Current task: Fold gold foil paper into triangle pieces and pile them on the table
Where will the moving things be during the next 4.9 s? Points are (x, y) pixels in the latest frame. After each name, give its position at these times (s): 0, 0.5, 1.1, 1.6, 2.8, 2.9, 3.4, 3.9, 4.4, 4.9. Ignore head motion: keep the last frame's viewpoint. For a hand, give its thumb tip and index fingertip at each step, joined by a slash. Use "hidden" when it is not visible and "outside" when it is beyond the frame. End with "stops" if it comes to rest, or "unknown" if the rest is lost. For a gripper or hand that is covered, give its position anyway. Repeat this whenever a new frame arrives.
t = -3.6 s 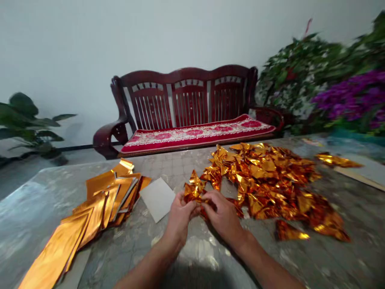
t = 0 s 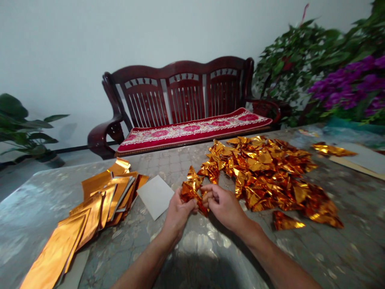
folded gold foil triangle: (189, 193) (196, 199) (202, 201) (200, 196) (203, 199) (203, 199) (198, 193) (200, 193) (190, 188) (194, 212)
left hand: (199, 199)/(192, 191) (192, 204)/(193, 193) (199, 205)/(204, 194) (197, 199)/(200, 198) (199, 202)/(200, 205) (200, 203)/(202, 205) (186, 189)/(187, 189) (193, 200)/(194, 189) (183, 190)/(180, 181) (180, 195)/(176, 182)
right hand: (211, 199)/(201, 190) (205, 196)/(203, 197) (208, 195)/(205, 197) (205, 198)/(201, 200) (208, 200)/(204, 203) (209, 200)/(205, 204) (204, 198)/(199, 193) (209, 196)/(202, 190) (220, 185)/(215, 179) (227, 192)/(223, 191)

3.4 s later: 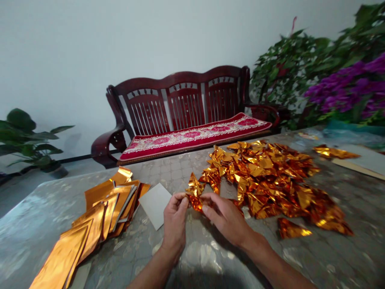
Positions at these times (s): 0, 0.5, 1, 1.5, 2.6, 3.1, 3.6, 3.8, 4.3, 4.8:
folded gold foil triangle: (195, 201) (198, 201) (189, 196) (193, 220) stops
folded gold foil triangle: hidden hidden hidden (227, 197) (206, 206) (205, 208) (196, 199) (197, 199) (191, 195) (193, 195)
left hand: (187, 197)/(187, 196) (194, 207)/(195, 196) (184, 197)/(181, 188) (181, 203)/(177, 189) (200, 213)/(200, 201) (202, 211)/(202, 207) (191, 202)/(191, 199) (193, 203)/(191, 196) (199, 203)/(188, 195) (199, 204)/(188, 196)
right hand: (205, 205)/(200, 200) (211, 203)/(203, 197) (221, 192)/(216, 186) (228, 198)/(225, 198) (206, 199)/(209, 199) (201, 203)/(207, 202) (206, 208)/(204, 204) (203, 205)/(204, 207) (204, 204)/(200, 209) (203, 207)/(200, 208)

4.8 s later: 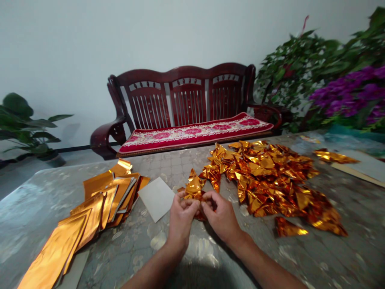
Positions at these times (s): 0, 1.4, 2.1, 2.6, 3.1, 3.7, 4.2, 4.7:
folded gold foil triangle: (199, 216) (199, 216) (199, 216) (200, 211) (205, 205) (205, 206) hidden hidden
folded gold foil triangle: (193, 190) (194, 189) (200, 194) (214, 191) (214, 191) (214, 191) hidden hidden
folded gold foil triangle: hidden hidden hidden hidden (229, 173) (225, 171) (198, 190) (199, 197)
left hand: (200, 199)/(188, 191) (201, 199)/(191, 191) (204, 200)/(196, 191) (198, 207)/(197, 198) (194, 206)/(200, 193) (191, 202)/(197, 200) (197, 194)/(194, 185) (194, 195)/(193, 190)
right hand: (203, 202)/(201, 203) (204, 203)/(201, 193) (213, 197)/(202, 194) (239, 184)/(226, 177) (236, 173)/(228, 170) (227, 170)/(224, 173) (210, 194)/(202, 201) (205, 202)/(203, 200)

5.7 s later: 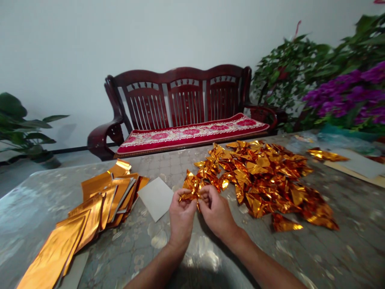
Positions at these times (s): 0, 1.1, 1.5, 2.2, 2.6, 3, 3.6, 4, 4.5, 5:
folded gold foil triangle: (191, 193) (205, 197) (203, 200) (202, 200) (202, 197) (202, 201) (209, 203) (213, 202) (213, 202) hidden
folded gold foil triangle: hidden hidden hidden hidden hidden hidden hidden hidden (265, 182) (211, 203)
left hand: (197, 198)/(189, 192) (200, 200)/(198, 204) (199, 197)/(200, 202) (200, 203)/(201, 208) (195, 195)/(194, 197) (192, 191)/(194, 190) (196, 196)/(193, 185) (199, 210)/(201, 204) (197, 205)/(203, 206) (199, 196)/(202, 195)
right hand: (201, 199)/(199, 193) (209, 192)/(204, 191) (205, 196)/(200, 197) (207, 200)/(205, 205) (211, 193)/(201, 193) (207, 196)/(201, 198) (214, 186)/(208, 184) (261, 184)/(248, 177) (267, 177)/(258, 176) (215, 197)/(214, 202)

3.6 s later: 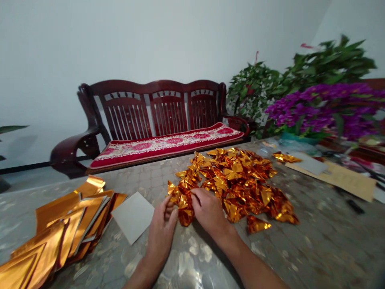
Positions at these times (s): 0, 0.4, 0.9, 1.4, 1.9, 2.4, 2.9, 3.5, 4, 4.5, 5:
folded gold foil triangle: hidden hidden (239, 187) (190, 215) (182, 208) (175, 206) (173, 205) (173, 205) (172, 206) (171, 202) (178, 203)
left hand: (176, 209)/(174, 197) (180, 223)/(182, 216) (177, 218)/(183, 219) (178, 208)/(182, 207) (175, 205)/(170, 202) (181, 208)/(174, 202) (183, 213)/(172, 203) (181, 214)/(169, 204) (179, 215)/(168, 204) (179, 214)/(168, 203) (188, 219)/(182, 204)
right hand: (194, 196)/(188, 194) (236, 189)/(225, 184) (240, 182)/(233, 182) (194, 207)/(192, 213) (198, 213)/(190, 205) (189, 213)/(186, 215) (187, 213)/(183, 215) (185, 217)/(182, 217) (184, 216)/(181, 215) (187, 219)/(180, 213) (186, 209)/(183, 201)

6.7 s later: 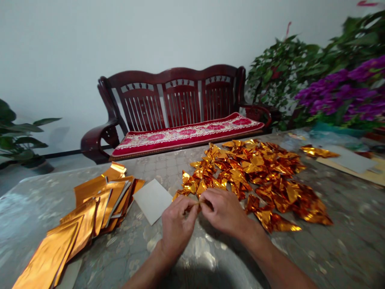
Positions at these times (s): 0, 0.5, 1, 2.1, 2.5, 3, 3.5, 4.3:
folded gold foil triangle: (199, 204) (195, 197) (206, 199) (203, 191) (203, 191) (203, 191) hidden hidden
folded gold foil triangle: hidden hidden hidden hidden (239, 184) (243, 181) (212, 191) (191, 196)
left hand: (197, 204)/(199, 211) (188, 192)/(187, 193) (184, 193)/(182, 184) (188, 184)/(182, 170) (183, 207)/(184, 192) (183, 207)/(186, 202) (201, 211)/(198, 197) (184, 198)/(186, 199)
right hand: (205, 202)/(203, 207) (203, 197)/(197, 195) (216, 181)/(211, 174) (236, 179)/(230, 170) (244, 183)/(242, 175) (248, 178)/(243, 172) (220, 185)/(219, 181) (203, 200)/(197, 199)

